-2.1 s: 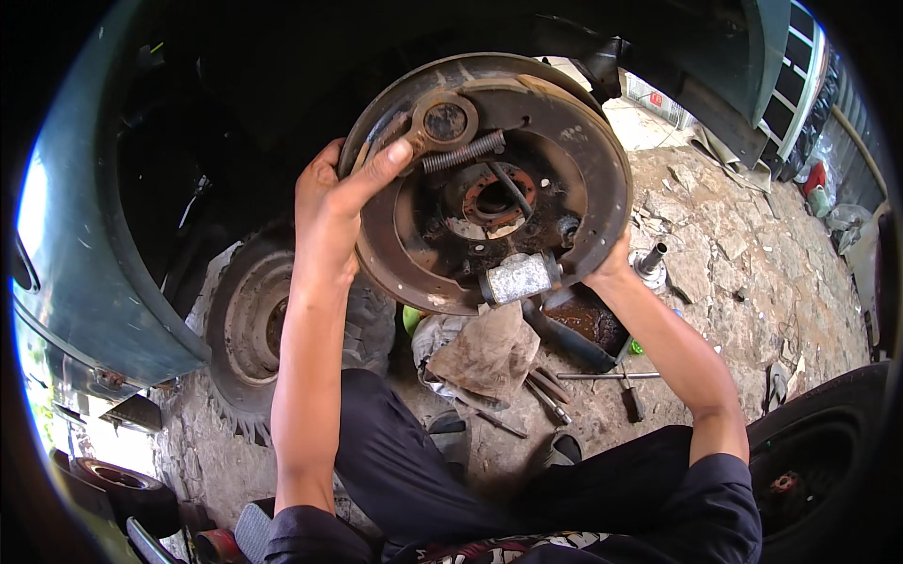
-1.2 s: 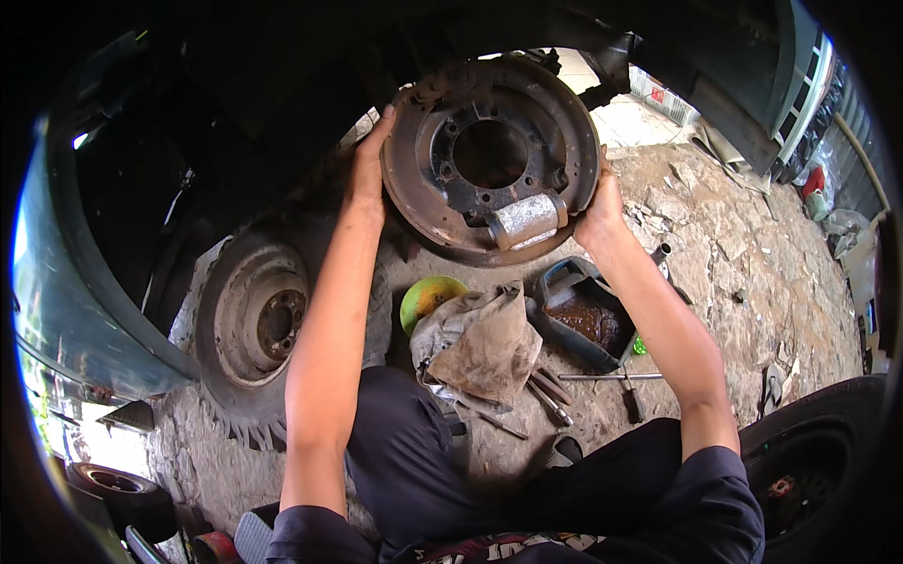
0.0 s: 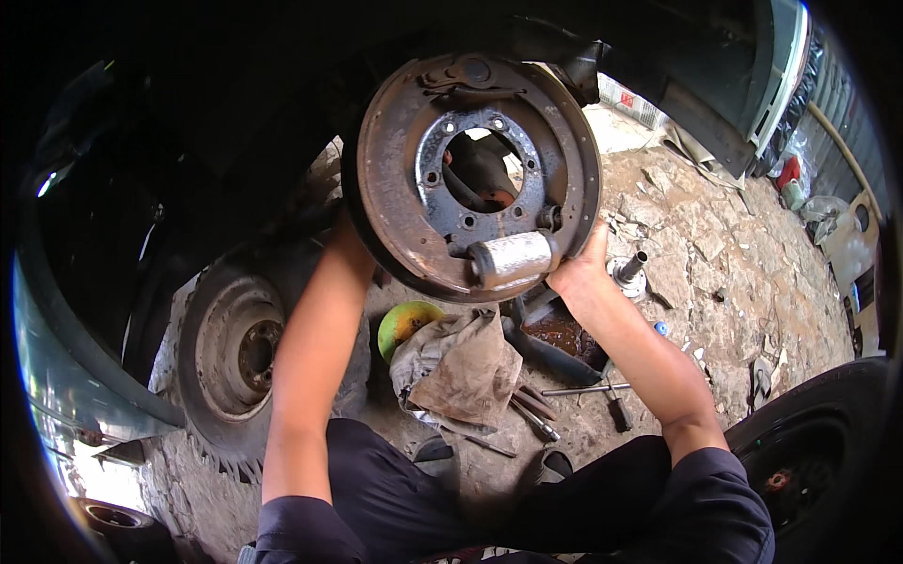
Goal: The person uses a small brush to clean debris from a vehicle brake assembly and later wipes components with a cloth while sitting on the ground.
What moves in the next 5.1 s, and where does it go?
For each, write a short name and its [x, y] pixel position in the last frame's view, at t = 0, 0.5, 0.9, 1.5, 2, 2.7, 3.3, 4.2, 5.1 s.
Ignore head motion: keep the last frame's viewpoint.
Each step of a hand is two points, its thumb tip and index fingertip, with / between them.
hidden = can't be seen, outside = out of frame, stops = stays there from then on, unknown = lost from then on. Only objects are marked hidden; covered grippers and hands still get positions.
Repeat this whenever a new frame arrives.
round rusty brake backing plate with wheel cylinder: [477, 176] [472, 158] [468, 162] [471, 172] [473, 178] [440, 203] [474, 194] [483, 172] [551, 122]
left hand: [356, 95]/[444, 99] [363, 90]/[409, 98] [369, 94]/[409, 103] [393, 79]/[422, 98] [388, 107]/[419, 117] [334, 223]/[357, 203] [390, 224]/[405, 201] [428, 216]/[428, 204] [490, 180]/[493, 160]
right hand: [581, 195]/[551, 186] [564, 183]/[538, 171] [573, 183]/[534, 165] [556, 188]/[533, 186] [557, 187]/[541, 181] [580, 167]/[553, 167] [597, 221]/[588, 200] [549, 196]/[572, 178] [613, 174]/[643, 142]

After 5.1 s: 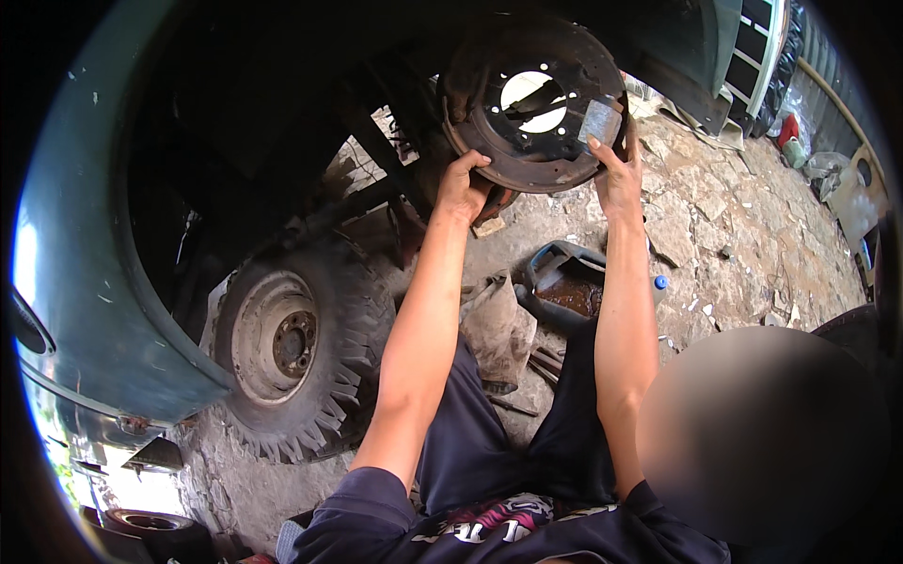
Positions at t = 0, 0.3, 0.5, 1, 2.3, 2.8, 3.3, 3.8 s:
round rusty brake backing plate with wheel cylinder: [533, 104] [533, 119] [534, 124] [515, 135] [465, 188] [467, 176] [458, 156] [452, 155]
left hand: [487, 159]/[489, 143] [488, 165]/[493, 154] [489, 166]/[491, 155] [473, 173]/[474, 162] [382, 240]/[389, 218] [402, 226]/[409, 209] [406, 192]/[409, 185] [402, 184]/[403, 177]
right hand: [590, 141]/[617, 111] [587, 150]/[610, 125] [585, 154]/[607, 129] [567, 159]/[587, 143] [531, 147]/[508, 150] [570, 124]/[526, 125] [532, 115]/[531, 129] [521, 107]/[523, 122]

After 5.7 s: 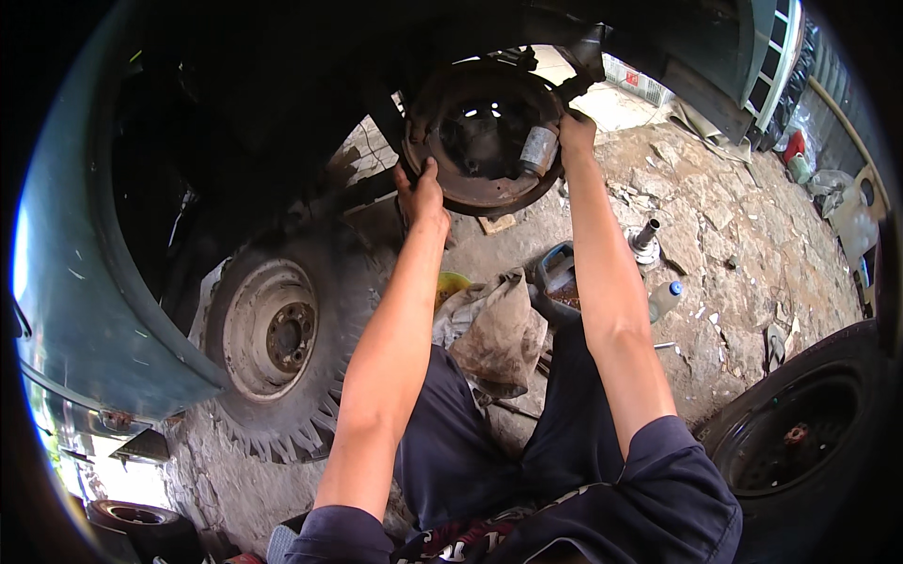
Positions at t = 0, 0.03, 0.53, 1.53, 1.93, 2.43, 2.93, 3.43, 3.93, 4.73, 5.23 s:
round rusty brake backing plate with wheel cylinder: [484, 137] [480, 137] [473, 138] [480, 138] [470, 138] [467, 141] [481, 145] [476, 175] [476, 175] [471, 144] [469, 143]
small thin dark-handled brush: [514, 409] [514, 409] [514, 409] [514, 409] [514, 409] [514, 409] [514, 409] [502, 403] [494, 410] [623, 187] [591, 213]
left hand: [428, 158]/[397, 156] [430, 156]/[399, 154] [429, 161]/[385, 156] [447, 169]/[415, 164] [438, 170]/[399, 162] [441, 170]/[402, 166] [509, 200]/[479, 160] [545, 266]/[532, 243] [531, 274]/[516, 247] [398, 158]/[376, 167] [412, 162]/[400, 167]
right hand: [553, 109]/[551, 105] [554, 108]/[553, 103] [543, 102]/[538, 112] [575, 175]/[592, 174] [515, 167]/[550, 154] [517, 169]/[544, 161] [558, 319]/[563, 307] [511, 422]/[516, 405] [509, 425]/[509, 410] [594, 177]/[589, 174] [553, 215]/[555, 202]

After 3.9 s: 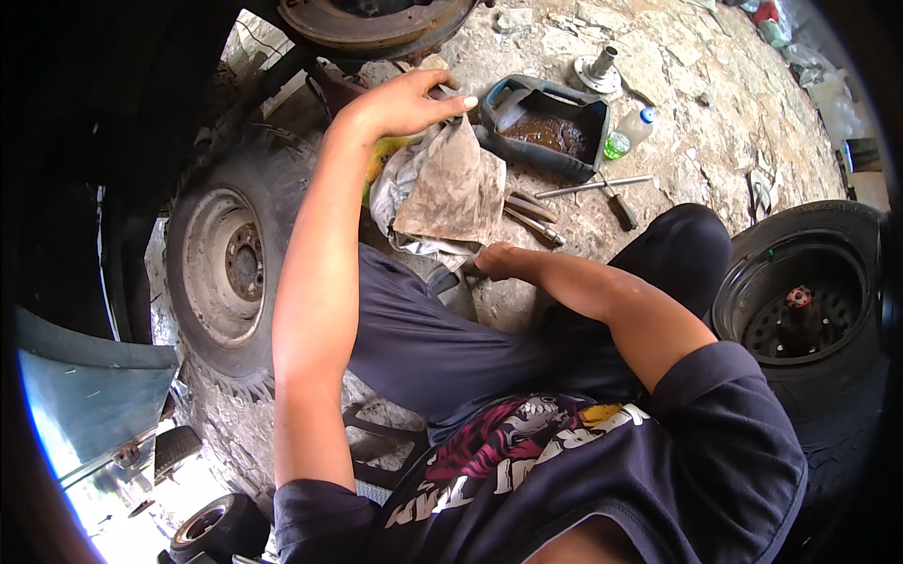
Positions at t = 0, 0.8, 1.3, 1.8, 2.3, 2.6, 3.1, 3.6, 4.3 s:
round rusty brake backing plate with wheel cylinder: [375, 17] outside stops
small thin dark-handled brush: [471, 268] outside [532, 7] [491, 54] [480, 62] [510, 35] [527, 16] [557, 4] outside
left hand: [473, 106]/[450, 81] [284, 29]/[266, 50] [301, 27]/[294, 39] [307, 30]/[294, 38] [304, 30]/[297, 36] [307, 28]/[300, 32] [305, 31]/[294, 37] [310, 27]/[295, 36] [310, 25]/[290, 39]
right hand: [491, 280]/[488, 264] outside [487, 35]/[486, 20] [472, 79]/[466, 47] [467, 82]/[457, 58] [476, 51]/[478, 23] [471, 43]/[460, 30] [485, 33]/[475, 26] [512, 10]/outside

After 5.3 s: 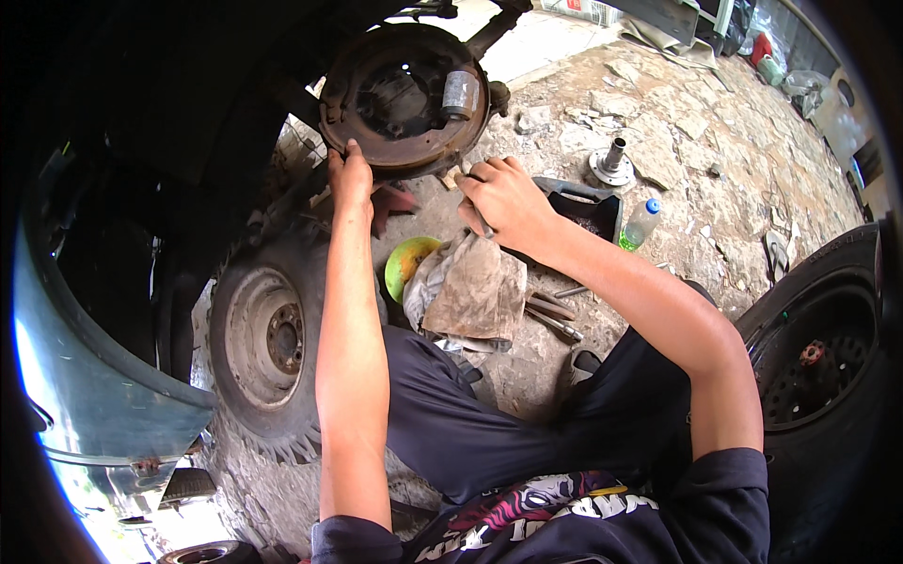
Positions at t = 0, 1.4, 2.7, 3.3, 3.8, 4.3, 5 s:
small thin dark-handled brush: [474, 203] [477, 186] [489, 166] [466, 201] [474, 206] [470, 209] [491, 168]
right hand: [472, 202]/[467, 184] [486, 192]/[479, 159] [497, 167]/[490, 139] [472, 205]/[472, 184] [469, 202]/[480, 192] [475, 208]/[475, 194] [495, 163]/[494, 147]

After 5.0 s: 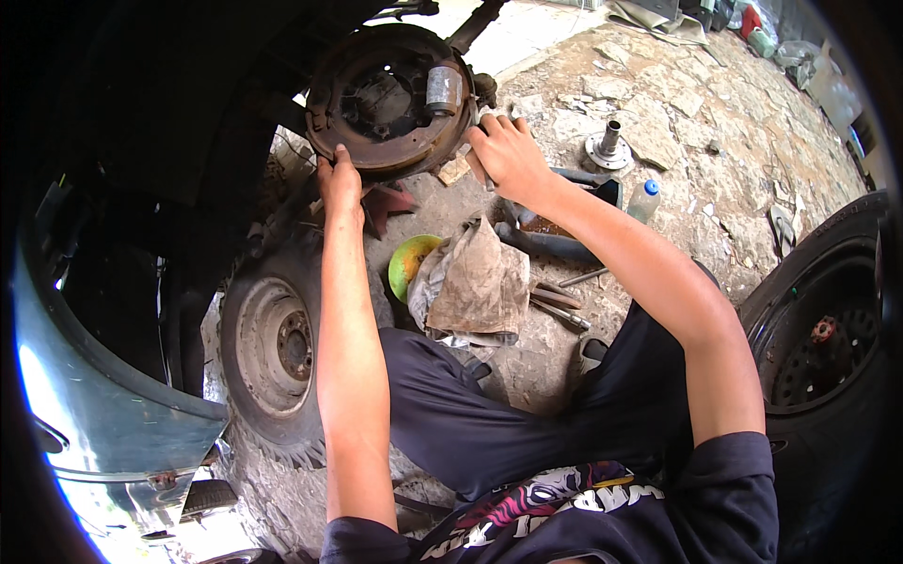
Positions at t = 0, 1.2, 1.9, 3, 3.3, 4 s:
small thin dark-handled brush: [480, 162] [459, 184] [469, 164] [490, 130] [495, 117] [471, 153]
right hand: [483, 157]/[481, 141] [468, 195]/[468, 180] [476, 166]/[477, 154] [472, 130]/[475, 122] [475, 126]/[474, 115] [454, 157]/[452, 144]

